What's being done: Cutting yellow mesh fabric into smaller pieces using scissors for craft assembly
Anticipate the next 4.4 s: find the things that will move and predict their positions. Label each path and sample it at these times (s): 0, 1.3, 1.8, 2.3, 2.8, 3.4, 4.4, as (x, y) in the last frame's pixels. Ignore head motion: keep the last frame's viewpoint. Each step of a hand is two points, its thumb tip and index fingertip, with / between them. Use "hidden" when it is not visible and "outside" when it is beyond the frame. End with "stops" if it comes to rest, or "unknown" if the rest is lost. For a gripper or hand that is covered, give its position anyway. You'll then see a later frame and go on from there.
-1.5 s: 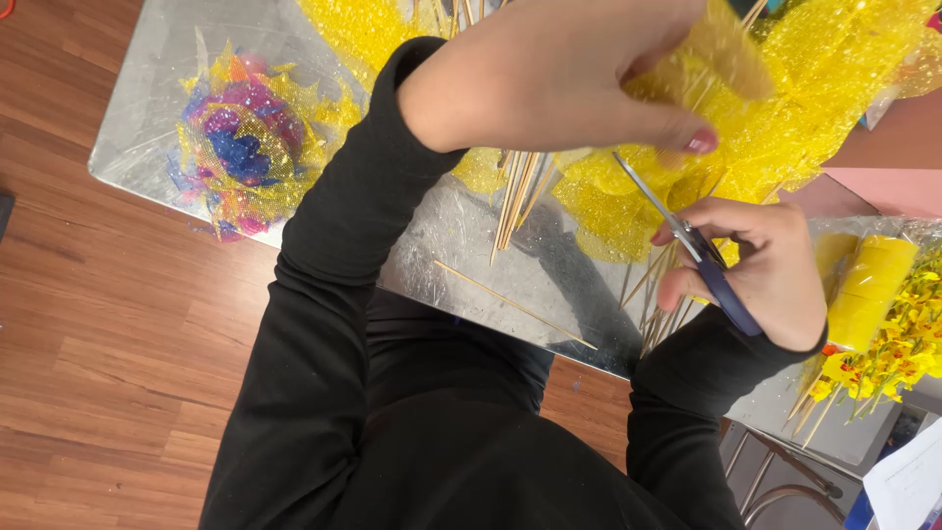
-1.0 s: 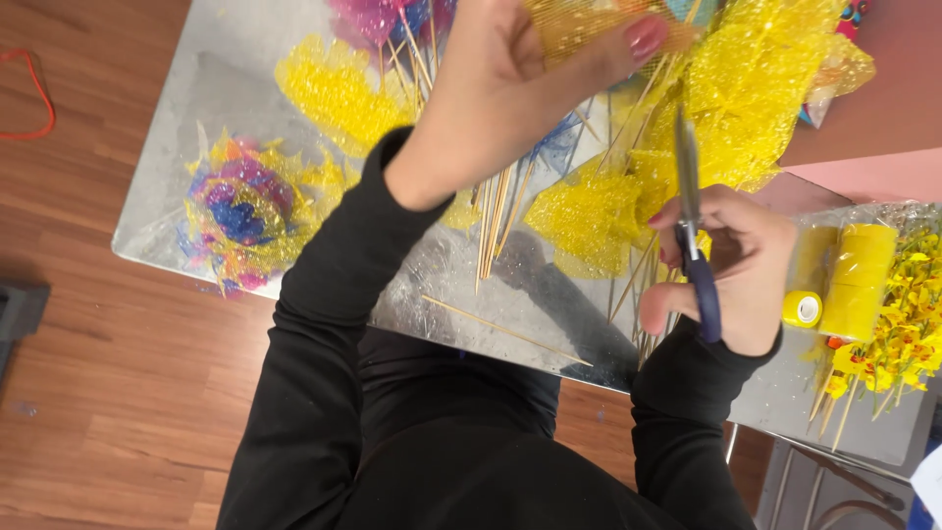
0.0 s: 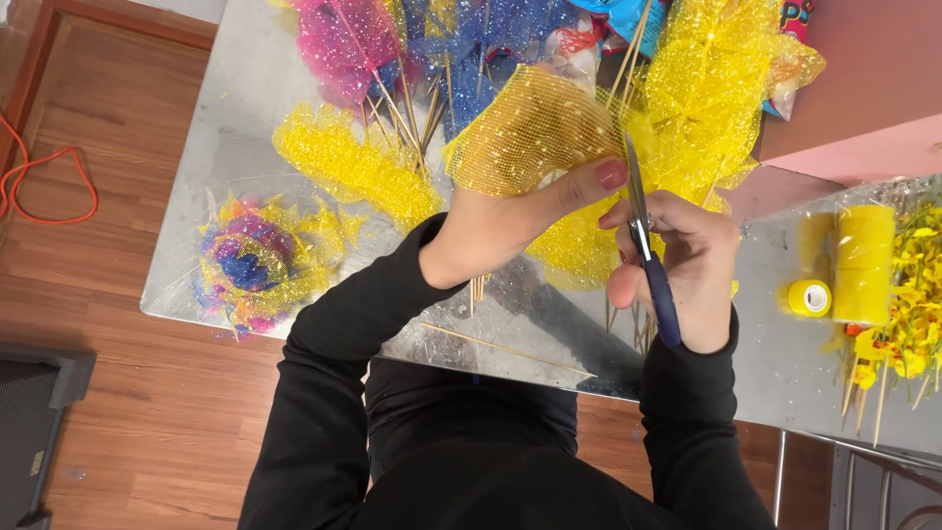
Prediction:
scissors with dark blue handles: (645, 243) (639, 252) (642, 244) (642, 244) (641, 241) (639, 237) (616, 245)
piece of yellow glitter mesh: (533, 130) (521, 134) (518, 127) (508, 121) (507, 118) (501, 110) (446, 112)
left hand: (620, 161)/(609, 174) (616, 162)/(583, 125) (617, 165)/(570, 134) (611, 167)/(575, 111) (609, 164)/(578, 110) (586, 141)/(573, 117) (520, 135)/(518, 124)
right hand: (619, 293)/(611, 233) (622, 303)/(623, 237) (620, 289)/(627, 243) (620, 292)/(621, 240) (607, 291)/(622, 247) (592, 280)/(611, 245) (579, 290)/(597, 257)

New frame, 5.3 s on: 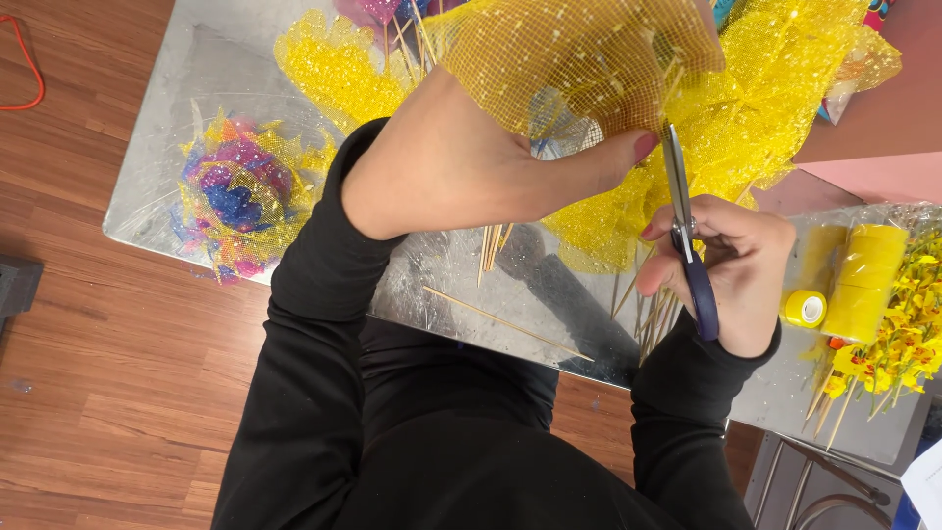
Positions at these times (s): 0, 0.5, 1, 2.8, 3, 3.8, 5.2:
scissors with dark blue handles: (684, 238) (684, 236) (678, 235) (681, 236) (675, 237) (670, 248) (665, 253)
piece of yellow glitter mesh: (577, 62) (571, 48) (572, 51) (586, 65) (583, 69) (584, 85) (576, 98)
left hand: (643, 122)/(643, 111) (653, 99)/(668, 46) (646, 101)/(620, 82) (632, 104)/(575, 51) (621, 109)/(583, 76) (621, 138)/(465, 128) (604, 140)/(466, 125)
right hand: (635, 265)/(652, 242) (631, 264)/(650, 239) (646, 314)/(647, 234) (654, 295)/(653, 238) (638, 286)/(646, 241) (620, 280)/(639, 253) (648, 316)/(643, 258)

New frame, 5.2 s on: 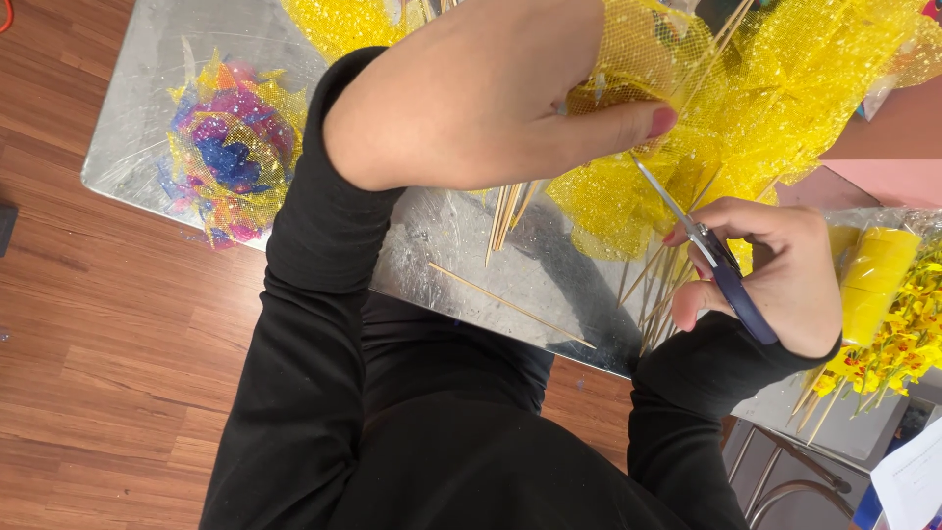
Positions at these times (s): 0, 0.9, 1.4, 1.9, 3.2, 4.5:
scissors with dark blue handles: (704, 246) (682, 253) (677, 247) (677, 244) (682, 241) (691, 241)
piece of yellow glitter mesh: (648, 65) (642, 106) (640, 109) (644, 107) (648, 107) (668, 111)
left hand: (666, 118)/(519, 87) (641, 152)/(531, 124) (642, 155)/(534, 117) (648, 148)/(544, 121) (655, 153)/(539, 125) (684, 149)/(551, 127)
right hand: (680, 312)/(675, 249) (637, 293)/(658, 257) (634, 303)/(649, 249) (645, 274)/(645, 249) (645, 274)/(647, 244) (651, 273)/(660, 238)

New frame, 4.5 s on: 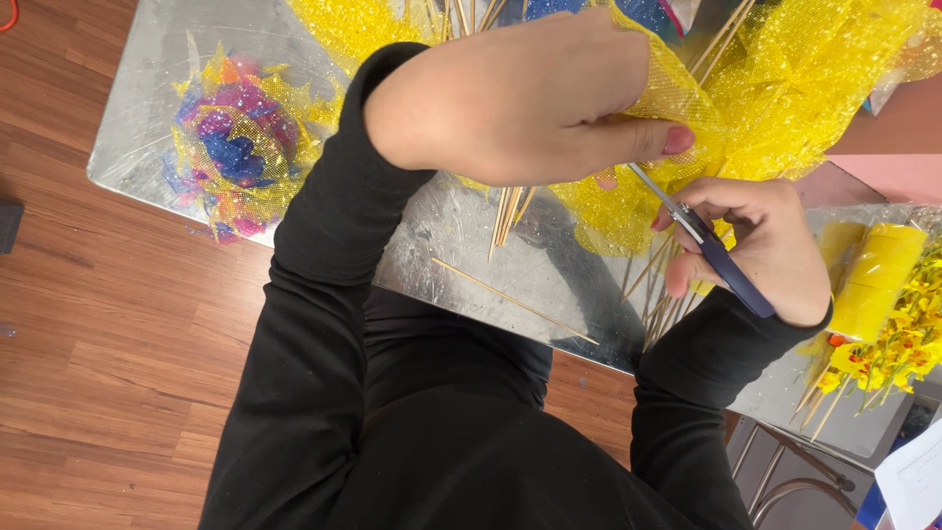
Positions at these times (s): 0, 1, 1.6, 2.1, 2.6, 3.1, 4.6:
scissors with dark blue handles: (696, 234) (707, 217) (708, 233) (712, 232) (705, 236) (707, 232) (697, 232)
piece of yellow glitter mesh: (674, 100) (666, 43) (720, 84) (725, 81) (715, 89) stops
left hand: (690, 139)/(557, 117) (689, 141)/(615, 109) (703, 121)/(646, 107) (696, 117)/(661, 92) (682, 129)/(649, 88) (681, 125)/(681, 76) (676, 133)/(631, 89)
right hand: (656, 266)/(665, 231) (671, 253)/(668, 216) (665, 281)/(672, 232) (669, 277)/(673, 237) (661, 283)/(672, 242) (684, 294)/(672, 237) (652, 275)/(666, 242)

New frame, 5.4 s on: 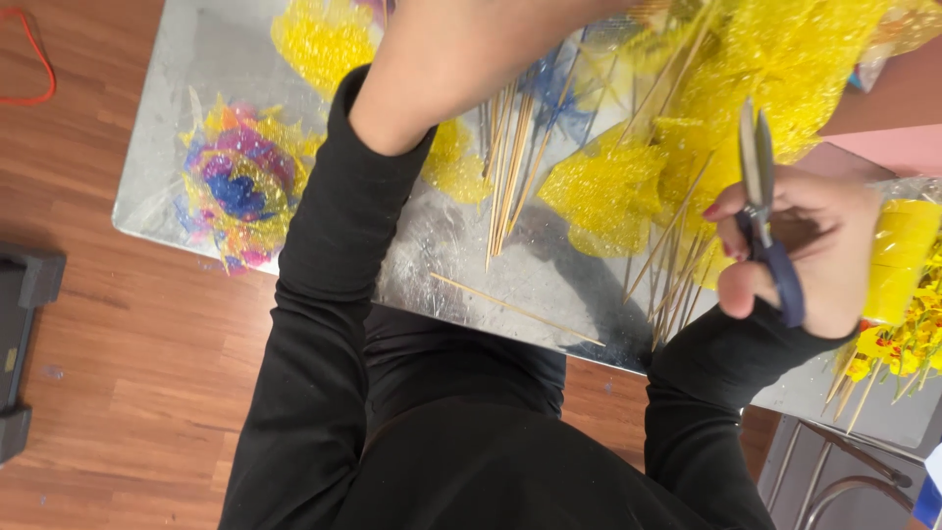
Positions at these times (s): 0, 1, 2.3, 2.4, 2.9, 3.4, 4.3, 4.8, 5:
scissors with dark blue handles: (761, 224) (709, 244) (737, 253) (741, 252) (737, 247) (736, 246) stops
piece of yellow glitter mesh: hidden outside (685, 105) (685, 110) (676, 115) (681, 119) (678, 66) stops
right hand: (736, 303)/(713, 216) (697, 324)/(660, 222) (747, 329)/(676, 208) (749, 323)/(678, 215) (738, 323)/(676, 214) (733, 308)/(673, 222) (726, 306)/(682, 233) (700, 329)/(675, 223) (714, 307)/(672, 228)

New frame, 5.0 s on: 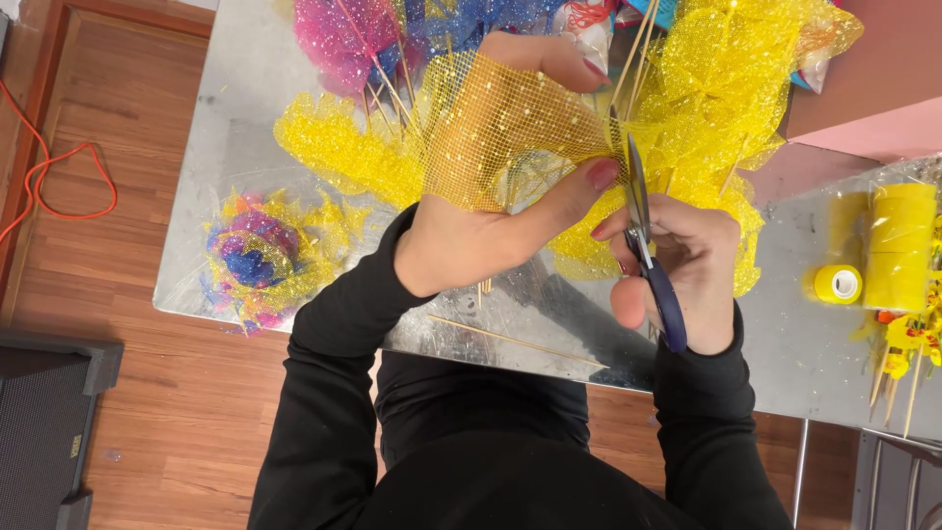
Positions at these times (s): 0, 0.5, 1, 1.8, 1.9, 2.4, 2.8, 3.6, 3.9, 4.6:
scissors with dark blue handles: (643, 247) (628, 250) (612, 254) (606, 262) (611, 250) (634, 235) (622, 235) stops
piece of yellow glitter mesh: (512, 125) (481, 100) (470, 95) (506, 109) (528, 100) (581, 83) (559, 86) (536, 109) (530, 116) (527, 125)
left hand: (606, 155)/(579, 82) (563, 122)/(570, 111) (546, 114)/(554, 121) (495, 98)/(536, 88) (454, 111)/(497, 57) (594, 168)/(591, 89) (569, 159)/(554, 101) (537, 177)/(485, 157) (533, 184)/(463, 164) (530, 186)/(468, 167)
right hand: (627, 307)/(603, 244) (615, 310)/(596, 253) (599, 311)/(587, 259) (577, 303)/(581, 268) (603, 301)/(586, 260) (609, 286)/(602, 238) (603, 312)/(592, 235) (592, 288)/(597, 248) (592, 289)/(604, 251) (597, 296)/(602, 243)

